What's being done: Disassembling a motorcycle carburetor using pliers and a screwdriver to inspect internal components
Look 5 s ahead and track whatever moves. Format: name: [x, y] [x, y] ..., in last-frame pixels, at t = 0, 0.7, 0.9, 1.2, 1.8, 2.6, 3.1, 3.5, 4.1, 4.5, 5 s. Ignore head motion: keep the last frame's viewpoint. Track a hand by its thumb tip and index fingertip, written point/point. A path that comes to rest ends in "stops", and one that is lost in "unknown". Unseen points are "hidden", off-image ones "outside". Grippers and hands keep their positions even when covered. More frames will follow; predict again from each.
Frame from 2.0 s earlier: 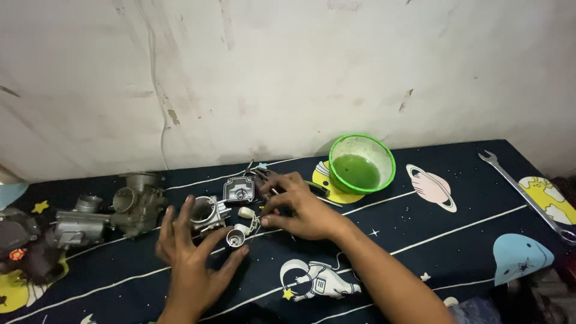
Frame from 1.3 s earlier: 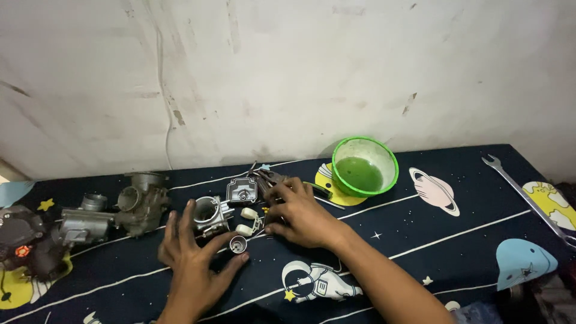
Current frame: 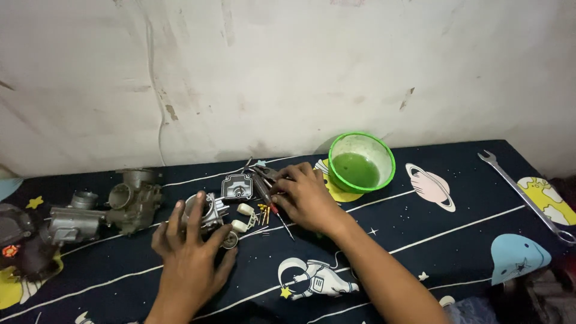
left hand: [237, 253]/[230, 230] [231, 255]/[234, 228] [231, 257]/[232, 228] [234, 260]/[232, 232] [238, 255]/[232, 226] [245, 214]/[243, 193] [212, 203]/[210, 187] [214, 229]/[207, 189] [171, 244]/[172, 211] [179, 244]/[173, 206] [177, 254]/[170, 215]
right hand: [273, 199]/[272, 192] [271, 207]/[271, 198] [269, 208]/[272, 200] [269, 212]/[271, 202] [270, 212]/[270, 201] [262, 210]/[263, 199] [264, 208]/[266, 197] [267, 205]/[268, 197] [260, 212]/[262, 203] [258, 212]/[261, 203] [240, 223]/[241, 214]

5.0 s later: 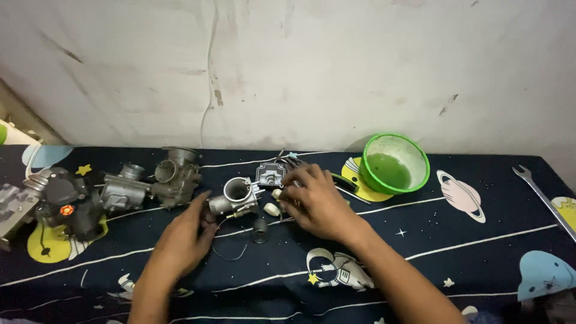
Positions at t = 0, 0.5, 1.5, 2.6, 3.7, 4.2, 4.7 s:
thin metal needle with yellow clip: hidden hidden [312, 190] [426, 154] hidden hidden hidden
left hand: [214, 230]/[209, 193] [197, 228]/[197, 212] [298, 211]/[301, 207] [408, 170]/[415, 159] [403, 146]/[400, 135] [401, 158]/[409, 143] [402, 156]/[412, 139]
right hand: [279, 206]/[280, 198] [247, 223]/[247, 214] [313, 197]/[313, 192] [433, 154]/[435, 150] [416, 161]/[411, 169] [414, 165]/[412, 154] [418, 164]/[411, 160]

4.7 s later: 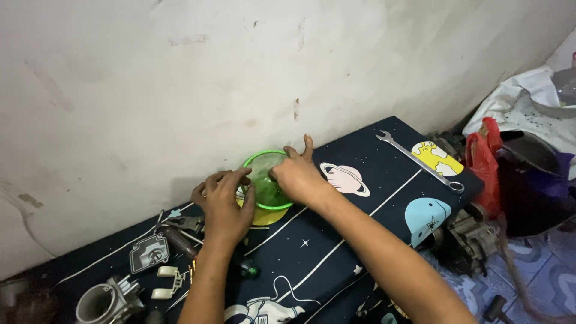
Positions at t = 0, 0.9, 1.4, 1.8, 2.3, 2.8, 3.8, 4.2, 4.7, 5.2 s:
thin metal needle with yellow clip: hidden hidden [278, 182] [274, 171] [274, 172] [267, 177] [228, 193] [192, 211] [181, 218] [187, 215]
left hand: [249, 190]/[250, 170] [253, 192]/[253, 172] [252, 192]/[253, 171] [252, 192]/[251, 170] [249, 190]/[250, 170] [245, 189]/[245, 166] [209, 222]/[203, 191] [182, 239]/[173, 207] [170, 245]/[160, 214] [171, 240]/[157, 211]
right hand: [282, 180]/[276, 178] [281, 187]/[277, 175] [281, 181]/[277, 168] [281, 167]/[281, 161] [281, 172]/[280, 167] [275, 177]/[275, 171] [234, 193]/[231, 183] [200, 208]/[195, 200] [186, 216]/[183, 208] [196, 215]/[192, 204]

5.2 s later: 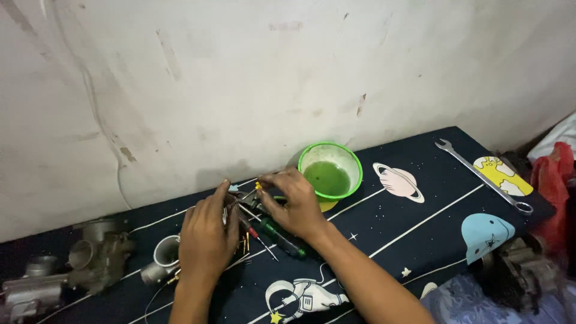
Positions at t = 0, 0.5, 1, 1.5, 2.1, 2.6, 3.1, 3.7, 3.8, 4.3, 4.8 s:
thin metal needle with yellow clip: [254, 190] [253, 194] [251, 194] [250, 196] [249, 198] [247, 201] [245, 204] stops
right hand: [260, 191]/[259, 180] [259, 196]/[260, 184] [257, 195]/[259, 184] [257, 196]/[258, 186] [254, 199]/[254, 191] [252, 204]/[251, 193] [249, 209]/[247, 197] [250, 210]/[245, 199] [249, 210]/[244, 198] [248, 213]/[243, 201] [247, 215]/[243, 198]

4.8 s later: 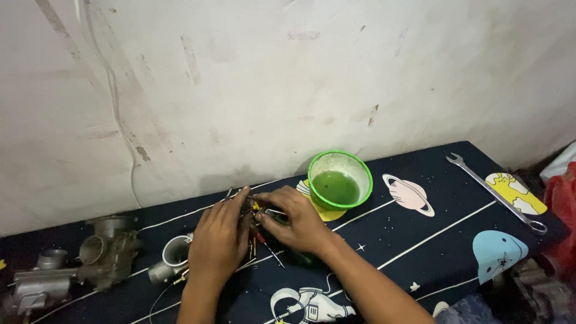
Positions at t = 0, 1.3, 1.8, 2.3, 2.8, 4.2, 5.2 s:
silver carburetor body: [173, 258] [173, 258] [177, 259] [181, 260] [180, 261] [203, 214] [203, 214]
thin metal needle with yellow clip: [254, 207] [255, 209] [247, 215] [244, 217] [244, 217] [247, 208] [251, 201]
left hand: [249, 218]/[246, 189] [249, 224]/[241, 197] [221, 247]/[208, 219] [205, 274]/[184, 228] [201, 279]/[183, 243] [220, 221]/[197, 204] [177, 202]/[195, 190]
right hand: [257, 217]/[254, 199] [259, 216]/[256, 204] [252, 223]/[247, 207] [250, 223]/[246, 208] [250, 223]/[246, 208] [250, 216]/[250, 202] [255, 207]/[255, 195]

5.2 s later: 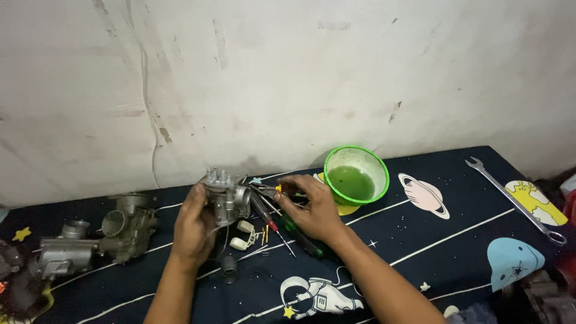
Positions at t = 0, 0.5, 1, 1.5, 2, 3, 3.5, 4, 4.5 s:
silver carburetor body: [225, 197] [211, 197] [209, 198] [218, 192] [245, 198] [257, 201] [267, 202] [273, 196] [269, 195]
thin metal needle with yellow clip: [273, 188] [271, 189] [271, 190] [271, 190] [274, 190] [279, 185] [283, 182] stops
left hand: [200, 184]/[217, 174] [194, 195]/[207, 186] [201, 201]/[201, 185] [215, 202]/[202, 180] [252, 219]/[226, 180] [270, 230]/[239, 185] [276, 224]/[272, 187] [273, 214]/[287, 187] [273, 216]/[283, 190]
right hand: [275, 195]/[277, 183] [275, 196]/[276, 184] [273, 196]/[275, 184] [274, 197]/[275, 185] [274, 198]/[275, 185] [276, 194]/[284, 184] [280, 189]/[290, 185] stops

